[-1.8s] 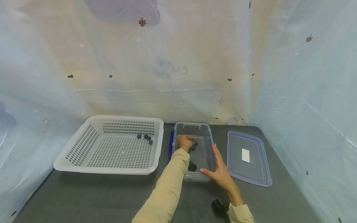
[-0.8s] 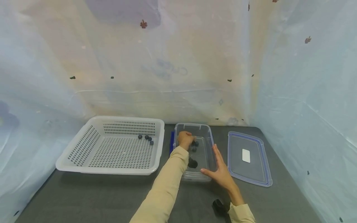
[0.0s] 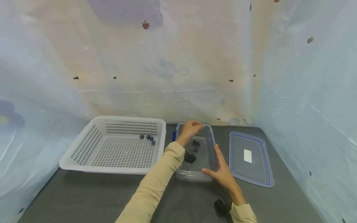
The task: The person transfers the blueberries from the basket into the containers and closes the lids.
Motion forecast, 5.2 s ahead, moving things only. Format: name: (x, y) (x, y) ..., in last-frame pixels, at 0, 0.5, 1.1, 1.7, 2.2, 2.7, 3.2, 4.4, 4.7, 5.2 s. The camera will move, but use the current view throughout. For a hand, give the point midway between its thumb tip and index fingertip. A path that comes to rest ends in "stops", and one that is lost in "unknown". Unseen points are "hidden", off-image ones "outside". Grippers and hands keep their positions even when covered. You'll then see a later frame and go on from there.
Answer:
blueberry: (142, 136) (142, 136) (142, 136) (142, 136) (142, 136) (142, 136) (142, 136) (142, 136) (145, 132) (146, 126)
left hand: (201, 126) (198, 124) (184, 123) (155, 118) (143, 123) (138, 132) (138, 138) (139, 139) (140, 134) (141, 128)

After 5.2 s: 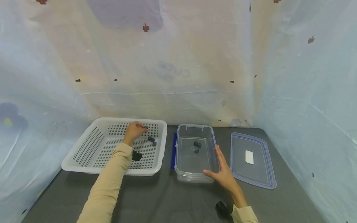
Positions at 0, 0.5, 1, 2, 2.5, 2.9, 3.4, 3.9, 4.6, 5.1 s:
blueberry: (147, 128) (149, 123) (159, 119) (179, 119) (192, 122) (197, 126) (197, 133) (195, 139) (196, 143) (196, 144)
left hand: (143, 129) (146, 124) (156, 120) (177, 120) (191, 123) (195, 127) (195, 134) (193, 142) (193, 146) (193, 146)

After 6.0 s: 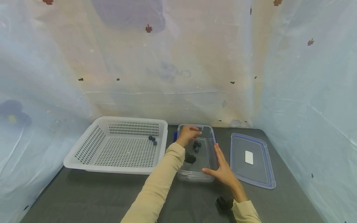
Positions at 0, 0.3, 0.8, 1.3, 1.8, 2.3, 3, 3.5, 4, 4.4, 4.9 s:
blueberry: (155, 143) (155, 143) (155, 143) (155, 143) (155, 143) (155, 143) (155, 143) (155, 143) (156, 143) (156, 139) (156, 132)
left hand: (198, 132) (197, 126) (193, 122) (176, 119) (158, 118) (150, 124) (151, 138) (153, 143) (153, 144) (154, 141) (154, 133)

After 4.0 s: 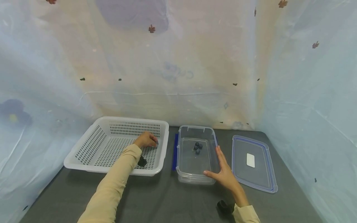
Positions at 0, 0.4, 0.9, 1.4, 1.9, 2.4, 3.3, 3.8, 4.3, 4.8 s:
blueberry: (157, 144) (158, 140) (158, 133) (162, 125) (177, 121) (195, 122) (201, 131) (201, 137) (202, 144) (202, 150)
left hand: (154, 145) (155, 142) (155, 134) (159, 126) (174, 122) (193, 123) (199, 132) (199, 138) (199, 145) (200, 149)

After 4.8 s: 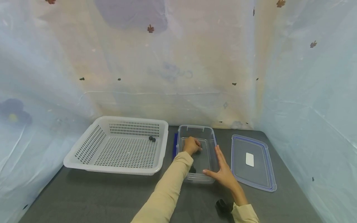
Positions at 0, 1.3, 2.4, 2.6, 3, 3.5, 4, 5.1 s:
blueberry: (201, 149) (208, 150) stops
left hand: (199, 149) (203, 134) (188, 115) (181, 113) (166, 112) (151, 121) (147, 129) (148, 140)

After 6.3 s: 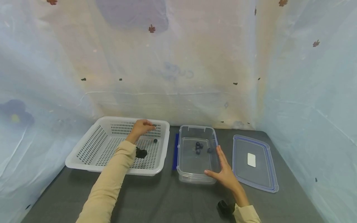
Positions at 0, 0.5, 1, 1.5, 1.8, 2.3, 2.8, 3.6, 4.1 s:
blueberry: (154, 125) (155, 122) (163, 122) (182, 125) (193, 127) (198, 125) (198, 128) (196, 135) (196, 138)
left hand: (151, 126) (154, 124) (162, 124) (181, 127) (191, 128) (197, 126) (197, 130) (195, 135) (195, 140)

